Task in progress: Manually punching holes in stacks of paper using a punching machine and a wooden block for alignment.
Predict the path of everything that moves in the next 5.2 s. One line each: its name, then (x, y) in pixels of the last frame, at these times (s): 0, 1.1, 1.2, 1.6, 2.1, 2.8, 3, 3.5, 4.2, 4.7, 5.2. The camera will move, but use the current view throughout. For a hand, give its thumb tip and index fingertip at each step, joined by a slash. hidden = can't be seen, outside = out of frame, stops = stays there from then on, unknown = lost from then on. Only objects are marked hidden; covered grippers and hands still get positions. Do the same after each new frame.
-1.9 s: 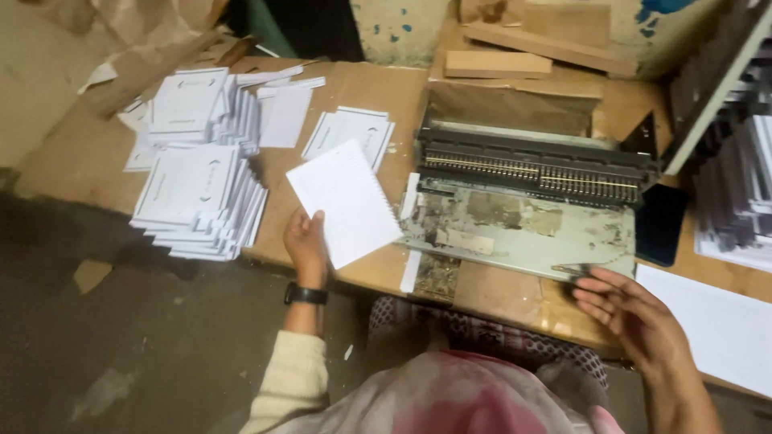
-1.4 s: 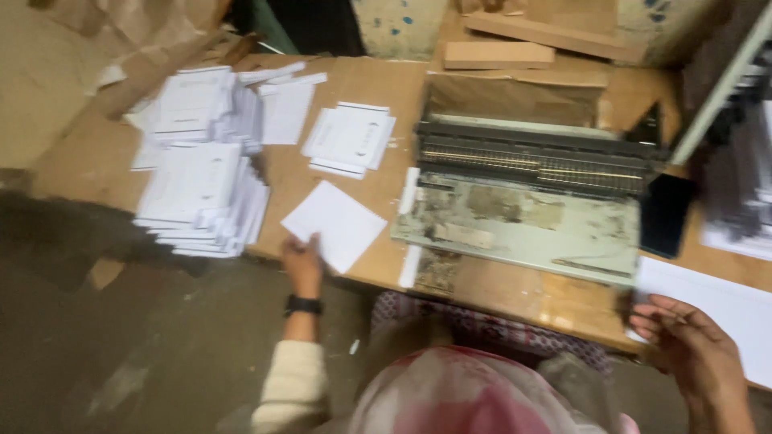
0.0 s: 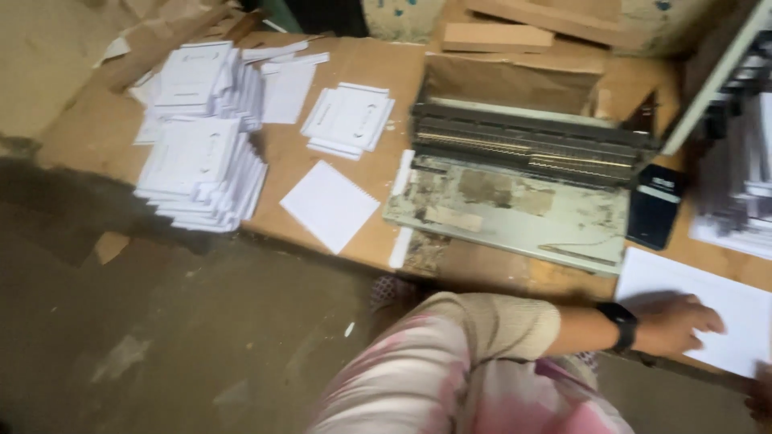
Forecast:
batch of lined paper sheets: (697, 310) (731, 307) (727, 305) (724, 307) (714, 309) (518, 209) (513, 208) (502, 189) (466, 182) stops
gray metal punching machine lever: (714, 75) (714, 75) (714, 75) (714, 75) (714, 75) (714, 75) (714, 75) (714, 75) (714, 75) (714, 75) (769, 44)
left hand: (700, 344)/(723, 332) outside/(747, 326) outside/(746, 328) outside/(750, 327) (682, 363)/(682, 362) (514, 241)/(519, 236) (515, 243)/(520, 238) (499, 216)/(502, 209) (476, 213)/(479, 197) (477, 210)/(478, 191) (477, 207)/(479, 190)
right hand: (759, 365)/(755, 368) (758, 377)/outside (756, 377)/outside (761, 375)/outside (759, 371)/(766, 367) (565, 238)/(586, 222) (561, 238)/(577, 224) (554, 216)/(567, 203) (511, 200)/(525, 187) (520, 202)/(531, 191) outside

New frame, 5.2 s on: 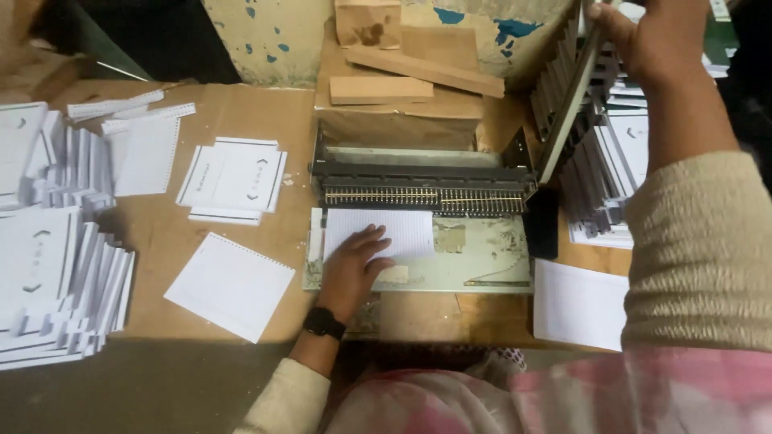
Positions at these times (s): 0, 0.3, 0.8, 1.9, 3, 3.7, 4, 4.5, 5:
batch of lined paper sheets: (379, 234) (376, 231) (375, 235) (239, 267) (227, 289) stops
gray metal punching machine lever: (572, 90) (596, 227) (620, 132) (569, 110) stops
left hand: (391, 259)/(389, 241) (388, 260)/(388, 240) (387, 265)/(388, 248) (201, 298)/(195, 296) (214, 324)/(179, 317) (603, 312)/(609, 307) (629, 303)/(609, 302) (624, 298)/(606, 299) (624, 304)/(606, 299)
right hand: (598, 7)/outside (634, 271)/(687, 257) (693, 99)/(701, 93) (480, 272)/(479, 260) (515, 286)/(515, 276) (639, 341)/(637, 352) (638, 345)/(650, 347) (634, 347)/(644, 351) (621, 331)/(625, 318)

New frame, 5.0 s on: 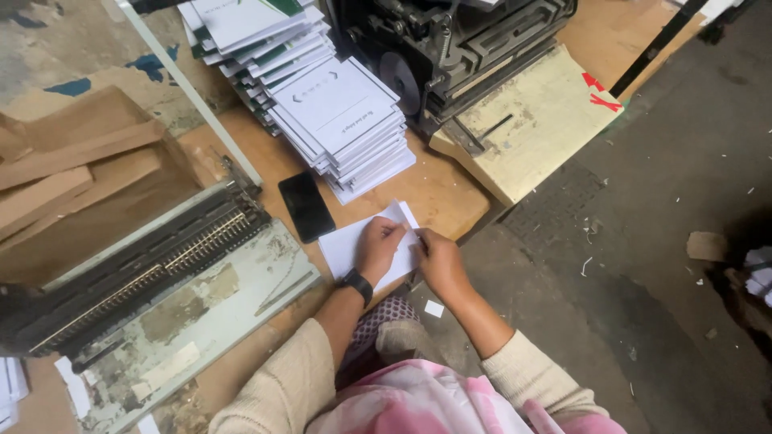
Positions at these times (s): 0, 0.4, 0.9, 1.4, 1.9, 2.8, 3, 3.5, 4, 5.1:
batch of lined paper sheets: (372, 247) (379, 253) (253, 289) (237, 302) (191, 325) (185, 330) (180, 327) (169, 321) (150, 335) (144, 337)
gray metal punching machine lever: (191, 94) (191, 94) (191, 94) (191, 94) (191, 94) (191, 94) (191, 94) (191, 94) (191, 94) (296, 145)
left hand: (406, 226)/(397, 229) (326, 263)/(293, 243) (195, 322)/(183, 310) (169, 350)/(172, 352) (138, 372)/(124, 366) (125, 368)/(109, 355) (120, 364)/(106, 352) (180, 348)/(172, 333) (175, 351)/(167, 334) (167, 355)/(160, 336)
right hand: (416, 247)/(414, 235) (429, 251)/(433, 240) (300, 260)/(294, 246) (284, 278)/(279, 261) (241, 303)/(243, 286) (231, 307)/(229, 293) (226, 307)/(226, 291) (213, 287)/(217, 275) (188, 300)/(195, 287) (285, 134)/(320, 101)

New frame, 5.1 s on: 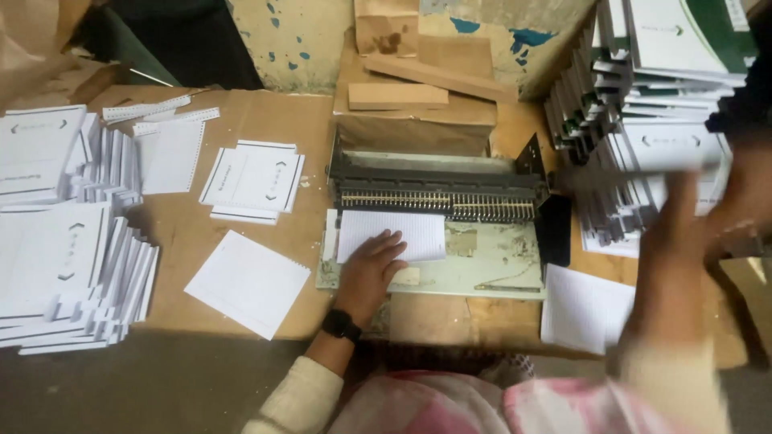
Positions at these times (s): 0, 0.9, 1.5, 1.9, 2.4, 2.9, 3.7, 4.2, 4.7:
batch of lined paper sheets: (392, 236) (391, 238) (389, 236) (381, 232) (388, 234) (400, 263) (254, 285) stops
gray metal punching machine lever: (627, 176) (599, 100) (590, 131) stops
left hand: (406, 263)/(406, 245) (403, 264)/(404, 245) (405, 263)/(403, 244) (406, 264)/(403, 246) (403, 263)/(406, 250) (347, 292)/(350, 279) (221, 314)/(190, 311) (510, 315)/(528, 295) (626, 320)/(634, 309)
right hand: (651, 166)/(729, 162) (619, 34)/outside (436, 240)/(431, 230) (415, 237)/(410, 208) (430, 258)/(416, 231) (526, 286)/(523, 269) (612, 319)/(599, 310) (578, 409)/(576, 404) (653, 336)/(645, 338)

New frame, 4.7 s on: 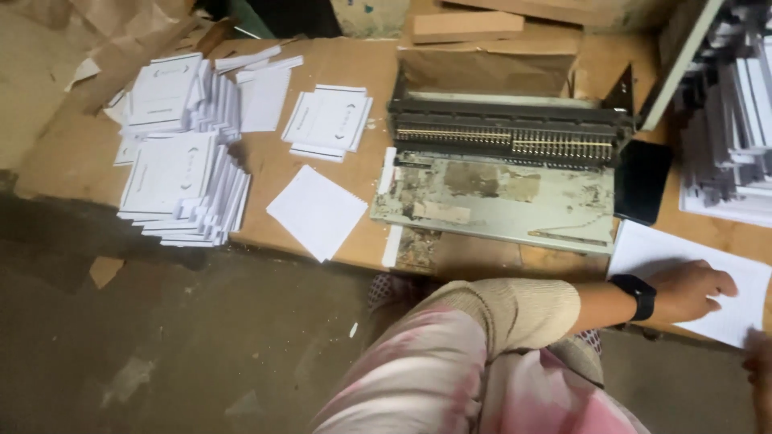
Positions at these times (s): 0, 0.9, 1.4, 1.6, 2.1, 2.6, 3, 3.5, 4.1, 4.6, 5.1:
batch of lined paper sheets: (689, 282) (708, 264) (705, 264) (704, 265) (700, 269) (654, 240) (540, 205) (523, 190) (472, 193) (462, 181) (454, 165)
left hand: (719, 305)/(736, 294) (736, 285)/(706, 277) (726, 281)/(703, 279) (723, 279)/(702, 278) (728, 285)/(717, 278) (571, 213)/(566, 195) (496, 190)/(490, 188) (471, 193)/(466, 191) (430, 202)/(422, 189) (424, 186)/(422, 171) (460, 199)/(460, 184)
right hand: (758, 332)/(748, 334) (721, 328)/(735, 333) (720, 325)/(739, 334) (721, 330)/(739, 339) (727, 308)/(740, 304) (672, 273)/(688, 270) (573, 206)/(586, 201) (562, 211)/(577, 189) (525, 223)/(542, 212) (519, 207)/(530, 198) (514, 178)/(523, 173)

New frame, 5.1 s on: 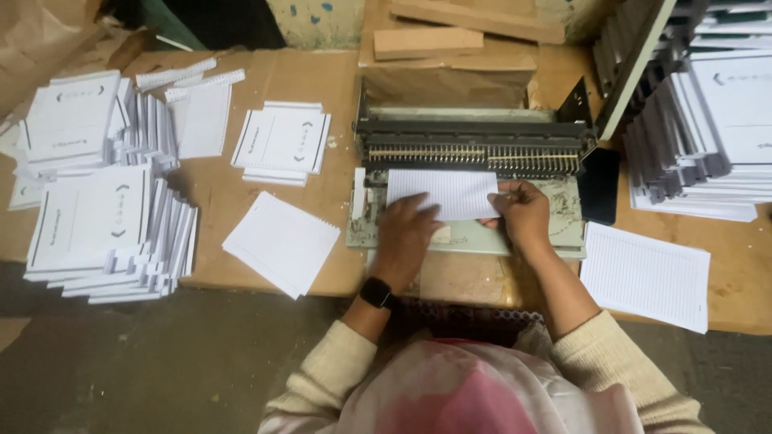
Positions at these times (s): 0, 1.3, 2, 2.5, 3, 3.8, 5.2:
batch of lined paper sheets: (442, 195) (425, 197) (424, 198) (422, 194) (420, 197) (318, 205) (324, 240)
gray metal punching machine lever: (636, 70) hidden (708, 128) (659, 23) (629, 79) stops
left hand: (441, 222)/(439, 207) (442, 225)/(443, 204) (439, 224)/(441, 204) (439, 222)/(439, 201) (438, 223)/(437, 204) (277, 231)/(276, 226) (666, 284)/(670, 275)

